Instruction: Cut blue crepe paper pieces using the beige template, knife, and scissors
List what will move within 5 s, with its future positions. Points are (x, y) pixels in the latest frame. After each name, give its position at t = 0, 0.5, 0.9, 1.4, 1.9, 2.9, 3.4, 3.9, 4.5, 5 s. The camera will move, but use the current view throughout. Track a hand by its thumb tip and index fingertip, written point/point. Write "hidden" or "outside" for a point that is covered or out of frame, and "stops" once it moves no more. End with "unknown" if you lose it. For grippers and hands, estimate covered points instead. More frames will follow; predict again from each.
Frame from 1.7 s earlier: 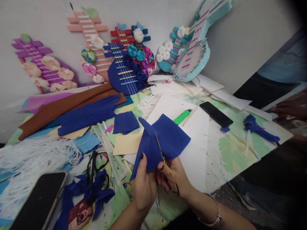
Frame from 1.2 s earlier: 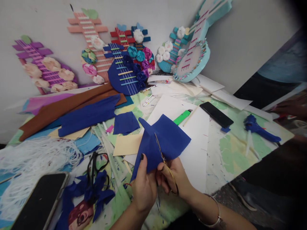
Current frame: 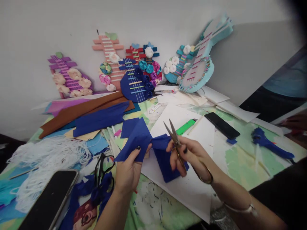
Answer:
gold-handled scissors: (177, 145) (146, 127) (177, 90) (156, 120) (158, 128) (181, 124) (163, 165) (162, 168) stops
blue crepe paper piece: (137, 141) (136, 141) (136, 142) (133, 142) (137, 140) (133, 141) (137, 143) (139, 144) (141, 145) (142, 145)
right hand: (179, 142)/(169, 149) (141, 123)/(142, 130) (174, 91)/(167, 103) (149, 121)/(151, 122) (152, 137)/(152, 132) (167, 129)/(164, 133) (160, 168)/(156, 177) (162, 168)/(154, 180) (165, 175)/(155, 178) (162, 179)/(154, 180)

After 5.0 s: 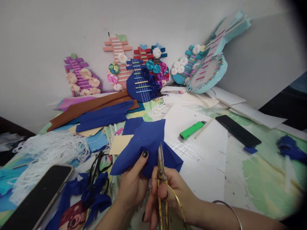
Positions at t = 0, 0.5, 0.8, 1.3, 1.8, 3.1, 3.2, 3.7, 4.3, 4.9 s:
gold-handled scissors: (162, 176) (161, 177) (161, 178) (169, 171) (169, 165) (168, 162) (168, 162) (168, 161) (167, 160) (166, 163)
blue crepe paper piece: (141, 144) (141, 145) (140, 143) (138, 140) (142, 141) (149, 148) (149, 149) (149, 149) (148, 148) (140, 136)
left hand: (149, 150)/(143, 145) (149, 150)/(143, 143) (143, 148)/(139, 142) (136, 146)/(134, 142) (138, 148)/(140, 143) (145, 150)/(148, 148) (144, 150)/(148, 148) (144, 150)/(147, 148) (145, 151)/(147, 147) (133, 142)/(131, 129)
right hand: (160, 188)/(152, 187) (157, 190)/(152, 188) (160, 196)/(155, 193) (167, 187)/(164, 177) (165, 176)/(164, 169) (159, 175)/(164, 164) (159, 176)/(164, 164) (159, 174)/(165, 162) (158, 174)/(165, 162) (157, 179)/(166, 164)

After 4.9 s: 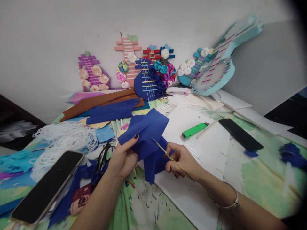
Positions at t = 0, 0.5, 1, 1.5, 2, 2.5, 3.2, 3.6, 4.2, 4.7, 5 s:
blue crepe paper piece: (146, 131) (149, 137) (148, 140) (148, 140) (147, 140) (146, 140) (147, 141) (146, 141) (144, 140) (147, 140) (150, 144)
left hand: (139, 135)/(138, 124) (145, 138)/(142, 127) (145, 140)/(140, 126) (146, 139)/(141, 127) (145, 139)/(140, 126) (144, 139)/(139, 126) (146, 139)/(141, 127) (146, 140)/(140, 127) (144, 137)/(139, 126) (150, 141)/(145, 133) (153, 143)/(148, 134)
right hand: (159, 170)/(168, 158) (169, 162)/(168, 166) (169, 162)/(170, 166) (167, 162)/(170, 166) (167, 161)/(170, 166) (170, 162)/(170, 166) (163, 163)/(169, 166) (162, 164)/(169, 166) (162, 162)/(169, 167) (171, 156)/(166, 167) (171, 154)/(166, 166)

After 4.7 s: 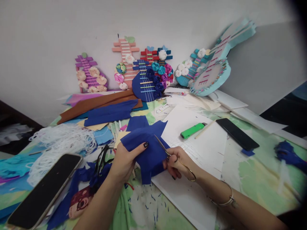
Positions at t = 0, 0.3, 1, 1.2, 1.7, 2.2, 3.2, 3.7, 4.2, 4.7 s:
blue crepe paper piece: (146, 141) (148, 145) (147, 145) (147, 145) (146, 144) (148, 145) (150, 145) stops
left hand: (148, 143)/(144, 134) (151, 145)/(146, 135) (151, 144)/(146, 135) (150, 144)/(145, 135) (146, 141)/(141, 134) (146, 140)/(144, 137) (151, 142)/(150, 137) (150, 142)/(150, 136) (152, 145)/(151, 141) (150, 146)/(148, 140)
right hand: (169, 157)/(165, 168) (169, 155)/(164, 167) (165, 160)/(167, 165) (164, 161)/(167, 166) (158, 164)/(167, 167) (167, 164)/(167, 168) (170, 158)/(167, 166) (166, 160)/(168, 165) (170, 159)/(168, 165) (167, 163)/(167, 165)

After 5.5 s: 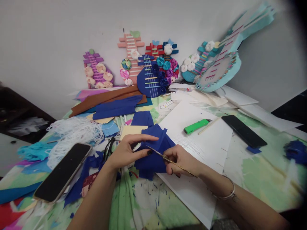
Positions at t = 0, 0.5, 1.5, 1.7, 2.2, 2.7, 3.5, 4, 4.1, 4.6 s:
left hand: (152, 150)/(157, 140) (153, 152)/(157, 148) (154, 152)/(157, 151) (153, 153)/(156, 151) (152, 154)/(155, 152) (152, 154)/(157, 151) (156, 157)/(160, 153) stops
right hand: (160, 176)/(169, 170) (167, 174)/(169, 171) (161, 175)/(167, 170) (161, 175)/(166, 172) (159, 173)/(166, 170) (164, 172)/(170, 170) (163, 169)/(170, 168) (161, 172)/(169, 168) (161, 172)/(169, 168) (159, 173)/(169, 169)

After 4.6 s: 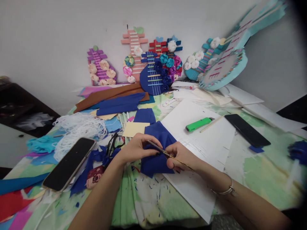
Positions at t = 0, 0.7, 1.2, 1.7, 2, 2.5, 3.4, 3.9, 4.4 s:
gold-handled scissors: (167, 153) (175, 135) (181, 132) (186, 129) (180, 135) (177, 140) (169, 156) (168, 155) (168, 154)
blue crepe paper piece: (153, 146) (156, 138) (159, 139) (162, 137) (165, 145) (162, 146) (148, 158) stops
left hand: (159, 153)/(162, 150) (151, 132)/(151, 122) (153, 132)/(150, 124) (155, 134)/(151, 124) (159, 142)/(158, 130) (169, 155)/(167, 147) (154, 152)/(152, 148) stops
right hand: (160, 167)/(170, 165) (167, 139)/(164, 131) (173, 135)/(177, 139) (177, 131)/(178, 131) (173, 142)/(173, 141) (169, 146)/(170, 148) (163, 168)/(167, 168) (162, 166)/(168, 166) (162, 166)/(167, 165)

